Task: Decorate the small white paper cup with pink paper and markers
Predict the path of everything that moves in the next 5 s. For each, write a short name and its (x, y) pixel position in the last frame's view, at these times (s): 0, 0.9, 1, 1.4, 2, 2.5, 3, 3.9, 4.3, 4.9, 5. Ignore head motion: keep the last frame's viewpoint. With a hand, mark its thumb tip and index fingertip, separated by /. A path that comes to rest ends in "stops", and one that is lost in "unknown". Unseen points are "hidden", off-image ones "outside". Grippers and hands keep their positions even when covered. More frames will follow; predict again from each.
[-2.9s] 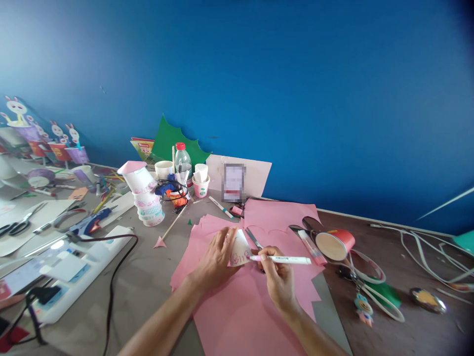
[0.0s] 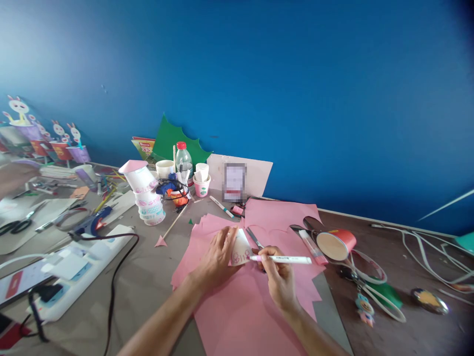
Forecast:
right hand: (263, 251)/(259, 261) (266, 250)/(261, 261) (267, 249)/(262, 260) (265, 248)/(261, 259) (265, 246)/(262, 258) (265, 247)/(262, 259) (264, 249)/(261, 261) (263, 249)/(261, 261) (271, 243)/(266, 250) (263, 246)/(258, 240) (262, 247)/(257, 240)

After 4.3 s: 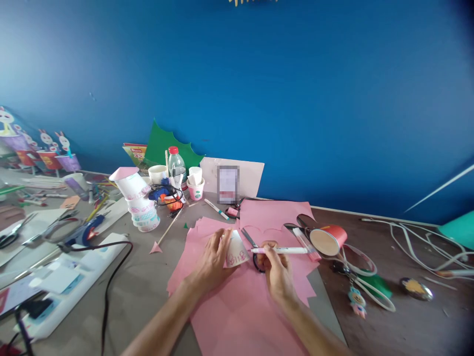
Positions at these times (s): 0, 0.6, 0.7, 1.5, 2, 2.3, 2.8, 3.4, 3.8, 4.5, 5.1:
white marker with pink tip: (279, 250) (270, 261) (268, 261) (258, 271) (253, 268) (256, 266) (257, 267) (259, 264) (260, 265) (278, 275) (274, 271)
right hand: (265, 243)/(261, 250) (257, 246)/(253, 241) (256, 247)/(252, 241) (249, 258)/(244, 247) (246, 259)/(242, 244) (251, 256)/(244, 245) (256, 258)/(244, 244) (255, 253)/(246, 241) (255, 254)/(247, 242) (262, 261)/(251, 250) (260, 260)/(251, 262)

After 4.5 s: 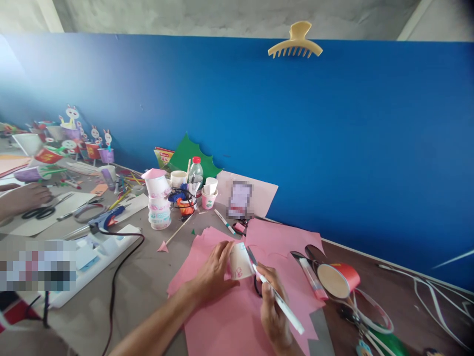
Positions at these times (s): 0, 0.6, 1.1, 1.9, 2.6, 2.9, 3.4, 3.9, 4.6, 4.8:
white marker with pink tip: (280, 302) (276, 297) (274, 298) (276, 297) (276, 295) (276, 295) (274, 296) (275, 296) (276, 297) (282, 291)
right hand: (265, 282)/(255, 269) (263, 281)/(253, 281) (261, 283)/(251, 283) (262, 280)/(253, 279) (263, 279)/(254, 278) (263, 279)/(254, 278) (262, 279)/(252, 280) (262, 279)/(253, 279) (263, 280)/(256, 274) (272, 277)/(265, 263)

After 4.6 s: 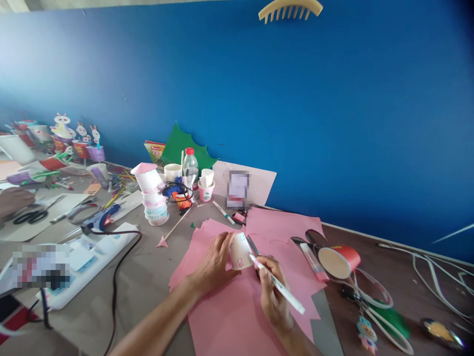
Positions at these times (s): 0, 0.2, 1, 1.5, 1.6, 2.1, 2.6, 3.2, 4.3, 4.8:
small white paper cup with pink lettering: (241, 252) (239, 251) (239, 251) (238, 247) (238, 247) (236, 245) (237, 245) (240, 249) (228, 233) (216, 224)
white marker with pink tip: (277, 284) (283, 278) (268, 267) (267, 263) (266, 265) (275, 272) (270, 281) (271, 284) (237, 271) (237, 271)
left hand: (236, 269)/(236, 233) (235, 268)/(233, 231) (239, 268)/(237, 231) (237, 265)/(231, 227) (237, 265)/(231, 227) (236, 260)/(229, 225) (238, 260)/(230, 225) (239, 266)/(234, 228) (230, 245)/(216, 218) (220, 234)/(202, 213)
right hand: (264, 269)/(257, 263) (272, 265)/(266, 251) (261, 257)/(267, 241) (268, 258)/(265, 240) (270, 262)/(266, 242) (279, 271)/(271, 248) (284, 279)/(266, 257) (285, 284)/(267, 256) (272, 265)/(267, 246) (247, 218)/(242, 220)

